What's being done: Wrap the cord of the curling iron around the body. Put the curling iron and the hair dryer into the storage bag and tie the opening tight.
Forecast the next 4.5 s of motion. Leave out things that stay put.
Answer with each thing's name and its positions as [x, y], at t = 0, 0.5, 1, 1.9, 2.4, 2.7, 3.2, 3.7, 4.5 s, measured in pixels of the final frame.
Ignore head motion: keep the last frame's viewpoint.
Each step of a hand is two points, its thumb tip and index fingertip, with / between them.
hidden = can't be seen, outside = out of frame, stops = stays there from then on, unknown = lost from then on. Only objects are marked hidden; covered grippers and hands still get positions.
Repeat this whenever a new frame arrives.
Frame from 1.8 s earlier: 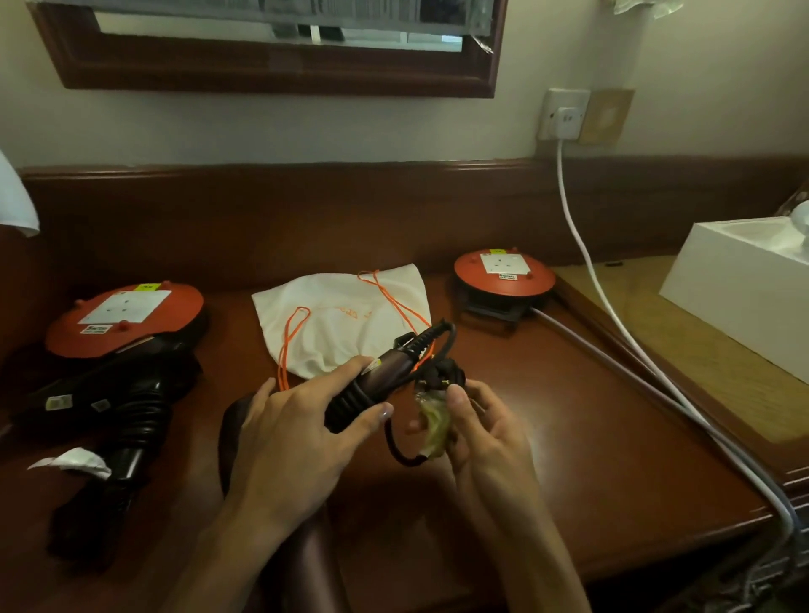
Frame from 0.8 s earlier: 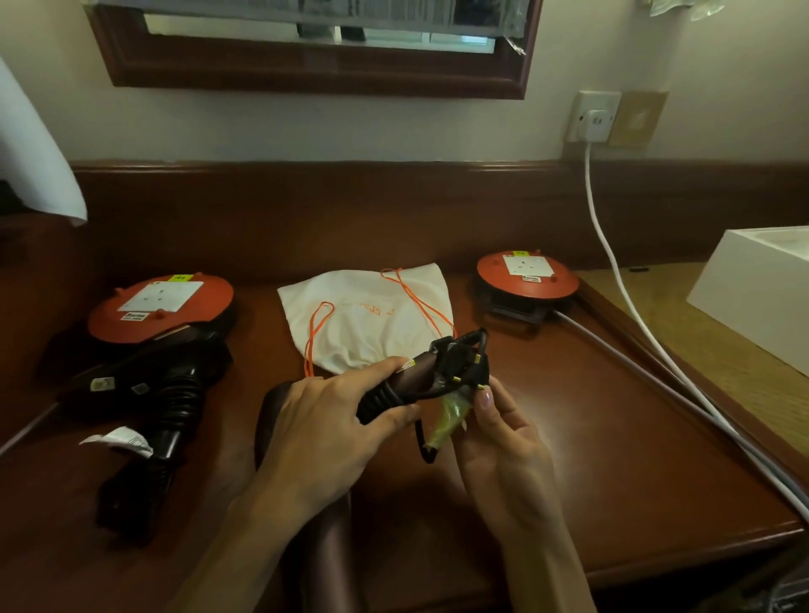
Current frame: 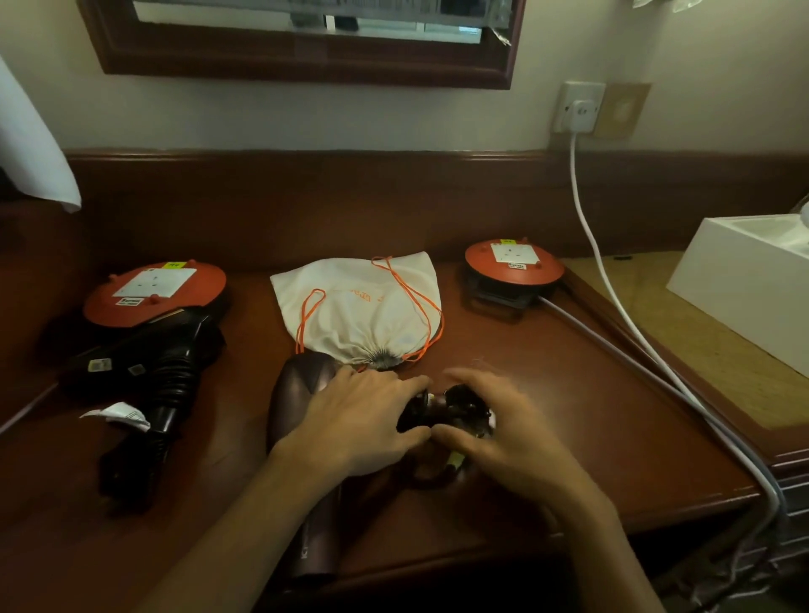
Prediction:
purple-brown hair dryer: [301, 404] [335, 411] [361, 382] [553, 316] [568, 320] stops
white drawstring storage bag: [360, 307] [360, 307] [360, 307] [360, 307] [357, 299] [361, 300] [353, 290] [356, 292] [352, 298]
left hand: [437, 418]/[433, 368] [347, 427]/[308, 341] [366, 414]/[332, 343] [537, 337]/[528, 284] [415, 339]/[417, 325] [387, 357]/[372, 340] [340, 331]/[333, 328] [324, 326]/[337, 325] [315, 344]/[324, 309]
right hand: [437, 430]/[441, 376] [399, 434]/[387, 369] [376, 444]/[374, 356] [548, 354]/[570, 307] [563, 353]/[592, 309] [389, 364]/[397, 337] [369, 336]/[368, 330] [382, 325]/[376, 323] [376, 339]/[376, 297]

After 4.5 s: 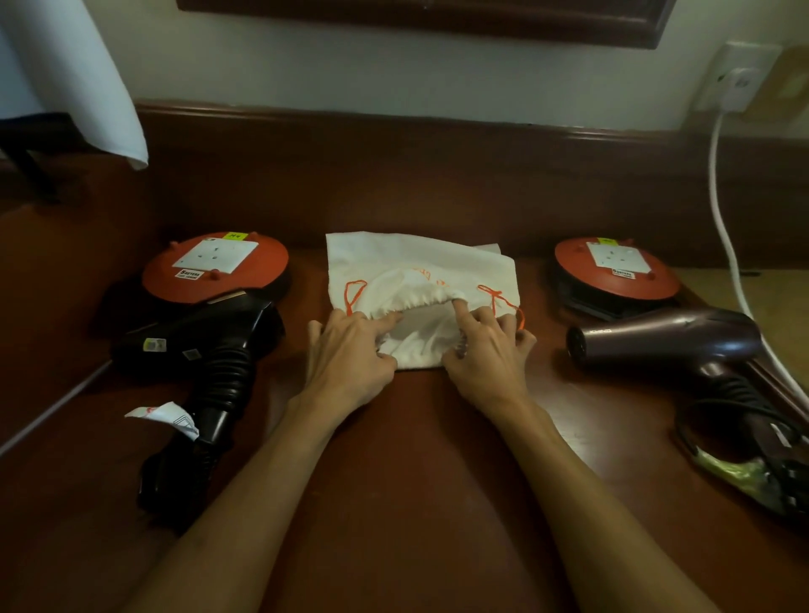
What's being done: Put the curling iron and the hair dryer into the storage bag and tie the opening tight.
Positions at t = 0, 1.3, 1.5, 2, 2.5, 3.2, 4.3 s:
purple-brown hair dryer: [702, 349] [702, 349] [702, 349] [702, 349] [702, 349] [702, 349] [691, 363]
white drawstring storage bag: [422, 291] [422, 287] [424, 285] [428, 287] [428, 285] [425, 317] [426, 313]
left hand: [384, 344]/[397, 304] [359, 322]/[361, 285] [340, 326]/[342, 262] [337, 327]/[350, 284] [323, 320]/[316, 283] [318, 376]/[324, 354] [494, 347]/[484, 340]
right hand: [453, 346]/[457, 297] [493, 325]/[495, 277] [510, 332]/[510, 280] [520, 324]/[530, 291] [553, 316]/[546, 309] [543, 386]/[538, 359] [694, 398]/[728, 334]

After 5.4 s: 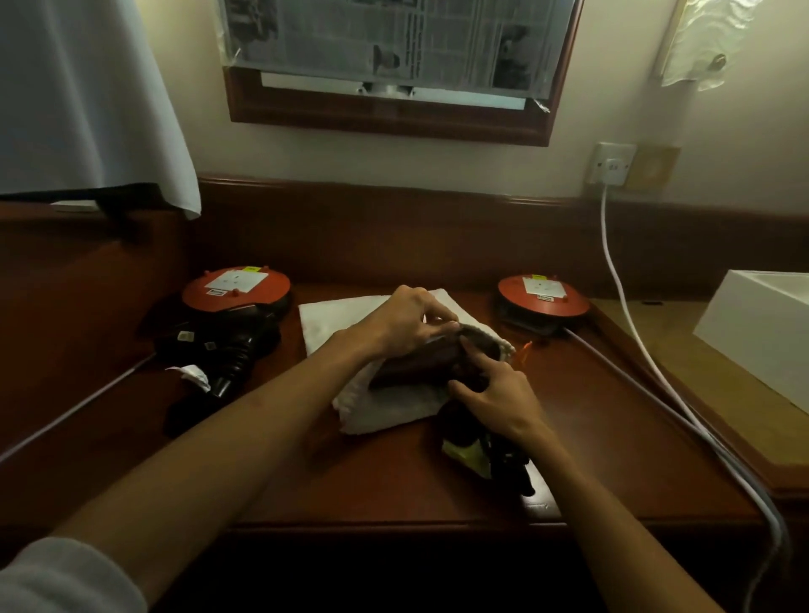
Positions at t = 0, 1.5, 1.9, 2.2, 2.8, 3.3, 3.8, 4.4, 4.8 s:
purple-brown hair dryer: [445, 364] [461, 340] [469, 350] hidden hidden hidden hidden hidden hidden
black hair dryer: [227, 346] [227, 346] [227, 346] [227, 346] [227, 346] [227, 346] [237, 324] [323, 297] [454, 312]
white drawstring storage bag: [367, 348] [409, 361] [409, 358] [426, 361] [413, 357] [411, 355] [412, 347] stops
left hand: [454, 324]/[457, 320] [477, 304]/[482, 297] [472, 324]/[470, 323] [420, 339]/[408, 325] [423, 371]/[409, 335] [419, 366]/[405, 335] [282, 355]/[251, 322] [342, 328]/[312, 285] [458, 371]/[448, 302]
right hand: [450, 378]/[459, 336] [473, 376]/[463, 336] [465, 399]/[453, 348] [500, 323]/[486, 315] [428, 353]/[426, 319] [429, 348]/[429, 315] [405, 357]/[409, 360] [393, 340]/[388, 331] [468, 316]/[446, 317]

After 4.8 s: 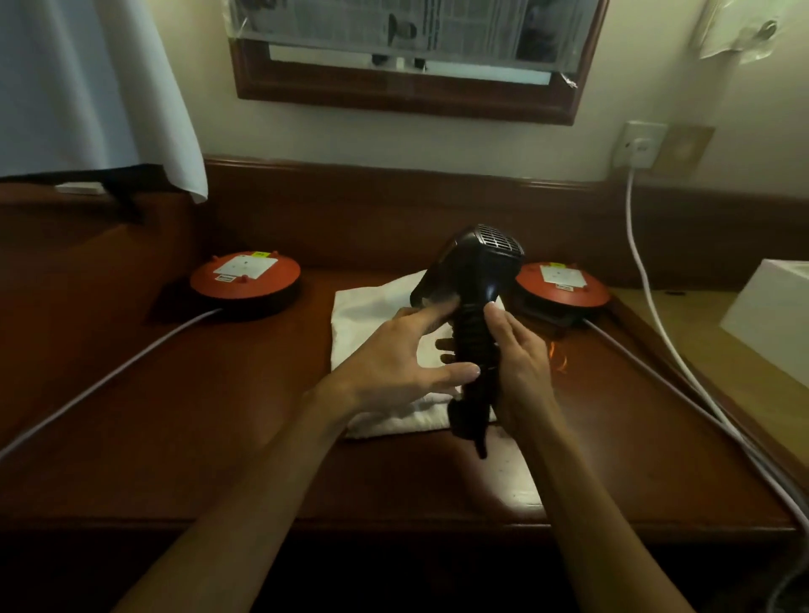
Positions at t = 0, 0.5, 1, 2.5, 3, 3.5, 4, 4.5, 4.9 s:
black hair dryer: [474, 303] [498, 334] [460, 372] [414, 373] [406, 360] hidden hidden hidden hidden
white drawstring storage bag: [386, 322] [411, 338] [460, 309] [452, 318] [449, 324] [427, 334] [425, 334] [421, 334] [415, 331]
left hand: [480, 366]/[468, 292] [436, 395]/[430, 363] [393, 299]/[399, 306] [416, 311]/[424, 297] [398, 305]/[406, 290] [455, 413]/[443, 361] [378, 389]/[380, 332] [294, 408]/[291, 405] [327, 377]/[327, 352]
right hand: [490, 308]/[466, 308] [510, 329]/[493, 338] [485, 384]/[466, 373] [394, 347]/[411, 340] [442, 400]/[454, 366] [489, 389]/[499, 354] [525, 402]/[518, 393] [557, 408]/[557, 414] [496, 392]/[509, 363]

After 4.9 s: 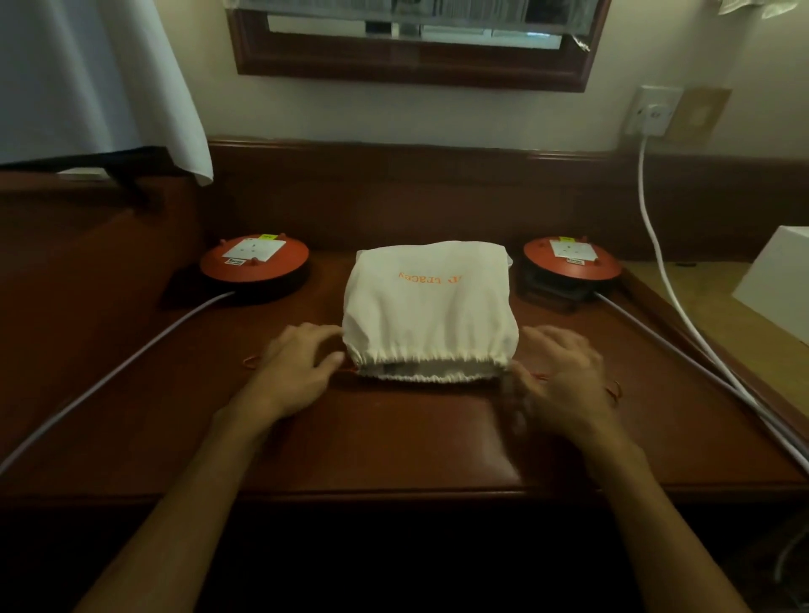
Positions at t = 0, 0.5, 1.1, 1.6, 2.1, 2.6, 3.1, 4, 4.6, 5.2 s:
white drawstring storage bag: [430, 308] [429, 297] [432, 273] [435, 277] [473, 295] [474, 295] [429, 304] [419, 289] [420, 298] [420, 315]
left hand: [344, 355]/[342, 331] [370, 332]/[361, 351] [291, 224]/[282, 240] [229, 261]/[226, 258] [451, 340]/[437, 348] [486, 363]/[480, 359] [325, 357]/[335, 338] [350, 319]/[346, 325] [397, 356]/[389, 362] [369, 342]/[352, 358]
right hand: [512, 366]/[524, 337] [488, 327]/[486, 353] [580, 240]/[573, 257] [589, 286]/[586, 303] [567, 305]/[565, 307] [585, 343]/[574, 338] [558, 356]/[555, 343] [467, 316]/[482, 331] [476, 322]/[482, 339] [521, 349]/[534, 373]

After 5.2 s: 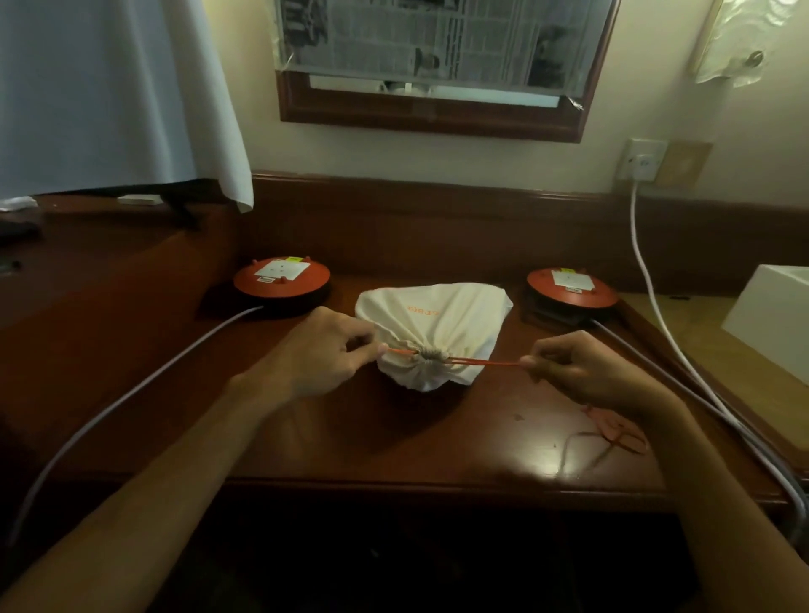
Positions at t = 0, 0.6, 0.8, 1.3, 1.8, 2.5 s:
white drawstring storage bag: [432, 329] [430, 371] [431, 387] [432, 385] [422, 327] [417, 308]
left hand: [388, 348]/[373, 362] [397, 273]/[380, 254] [430, 296]/[426, 275] [427, 327]/[409, 306] [416, 288]/[402, 277] [415, 269]/[403, 255]
right hand: [520, 360]/[530, 382] [487, 249]/[499, 255] [436, 289]/[441, 290] [446, 334]/[455, 302] [435, 290]/[442, 269] [431, 272]/[441, 252]

